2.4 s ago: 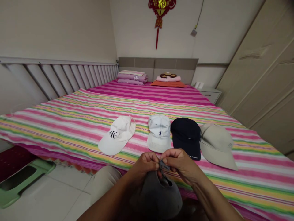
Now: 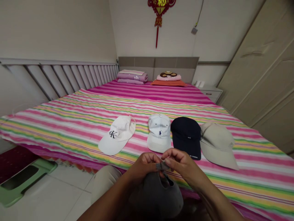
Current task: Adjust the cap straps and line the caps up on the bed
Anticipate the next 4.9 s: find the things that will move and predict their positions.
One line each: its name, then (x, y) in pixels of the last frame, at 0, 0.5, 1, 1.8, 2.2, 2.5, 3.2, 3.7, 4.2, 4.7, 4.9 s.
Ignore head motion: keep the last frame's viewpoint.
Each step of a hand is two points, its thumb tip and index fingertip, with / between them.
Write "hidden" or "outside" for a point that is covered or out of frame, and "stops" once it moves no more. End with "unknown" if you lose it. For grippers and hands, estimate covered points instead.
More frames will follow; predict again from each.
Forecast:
gray cap with 'Always' lettering: (158, 195) (157, 191) (155, 192) (155, 192) (155, 190) (154, 190) (155, 191) (157, 190) (148, 179) (149, 175) (148, 173)
left hand: (162, 166)/(160, 167) (157, 162)/(156, 161) (158, 164)/(155, 161) (156, 161)/(154, 160) (151, 162)/(150, 161) (152, 156)/(151, 160) (157, 160)/(156, 164) (155, 163)/(154, 164) (138, 146)/(143, 144) (134, 154)/(142, 151) (136, 156)/(138, 155)
right hand: (164, 160)/(164, 160) (158, 167)/(154, 159) (158, 168)/(157, 165) (160, 164)/(159, 159) (162, 163)/(160, 159) (160, 164)/(159, 159) (158, 166)/(157, 158) (158, 157)/(162, 169) (160, 153)/(158, 156) (163, 146)/(157, 146) (162, 145)/(157, 145)

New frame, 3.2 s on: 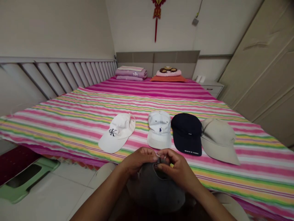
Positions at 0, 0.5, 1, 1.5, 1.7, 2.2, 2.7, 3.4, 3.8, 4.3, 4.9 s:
gray cap with 'Always' lettering: (156, 188) (157, 187) (148, 176) (148, 173) (147, 170) (145, 168) (146, 164) (140, 161) (132, 148) (132, 135) (135, 130)
white cap with CK logo: (117, 132) (117, 132) (117, 132) (117, 132) (117, 132) (117, 132) (115, 130) (103, 130) stops
left hand: (157, 158)/(156, 161) (155, 160)/(155, 162) (137, 144)/(142, 142) (134, 152)/(142, 149) (135, 153)/(138, 153) (123, 148)/(125, 151) (106, 143)/(106, 147) (103, 148)/(100, 148) (121, 141)/(127, 141) (121, 123)/(126, 120) (128, 117)/(131, 115)
right hand: (158, 164)/(157, 155) (158, 155)/(163, 166) (160, 150)/(158, 153) (163, 144)/(157, 143) (162, 143)/(157, 142) (159, 147)/(154, 144) (160, 147)/(155, 143) (153, 141)/(149, 139) (142, 121)/(139, 123) (137, 111)/(135, 113) (140, 106)/(140, 108)

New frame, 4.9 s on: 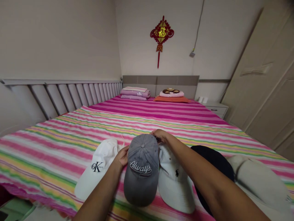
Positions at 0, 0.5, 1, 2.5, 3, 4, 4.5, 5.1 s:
gray cap with 'Always' lettering: (142, 168) (142, 168) (142, 166) (140, 162) stops
white cap with CK logo: (98, 166) (98, 166) (98, 166) outside outside outside outside outside
left hand: (133, 147)/(137, 144) (135, 145)/(137, 146) (125, 174)/(123, 169) outside outside outside outside outside
right hand: (148, 133)/(148, 136) (155, 182)/(152, 182) outside/(142, 203) outside/(201, 200) outside outside unknown

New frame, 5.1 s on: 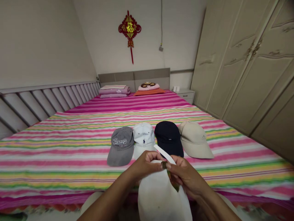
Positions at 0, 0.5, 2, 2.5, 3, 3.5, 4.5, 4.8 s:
white cap with CK logo: (163, 196) (161, 194) (157, 194) (157, 199) (158, 203) (158, 202) (158, 204) (157, 206)
left hand: (166, 168)/(165, 164) (164, 166)/(162, 159) (154, 162)/(154, 155) (157, 168)/(157, 159) (162, 174)/(162, 163) (159, 171)/(159, 162) (156, 164)/(160, 163) (157, 169)/(157, 164)
right hand: (166, 163)/(168, 166) (166, 158)/(166, 164) (166, 163)/(170, 172) (163, 164)/(167, 175) (165, 160)/(170, 174) (164, 169)/(170, 168) (161, 168)/(168, 166) (160, 165)/(166, 165)

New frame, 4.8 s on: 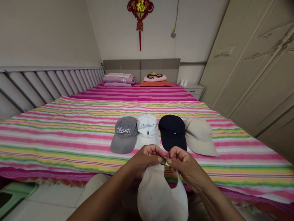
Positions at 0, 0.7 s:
right hand: (167, 157)/(173, 158) (170, 156)/(176, 165)

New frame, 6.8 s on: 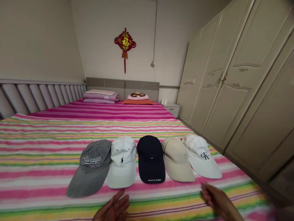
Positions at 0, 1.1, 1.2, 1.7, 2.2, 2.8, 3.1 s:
left hand: (120, 201)/(122, 191) (106, 192)/(106, 195) (98, 194)/(96, 196) (88, 194)/(83, 198) (89, 195)/(84, 199) stops

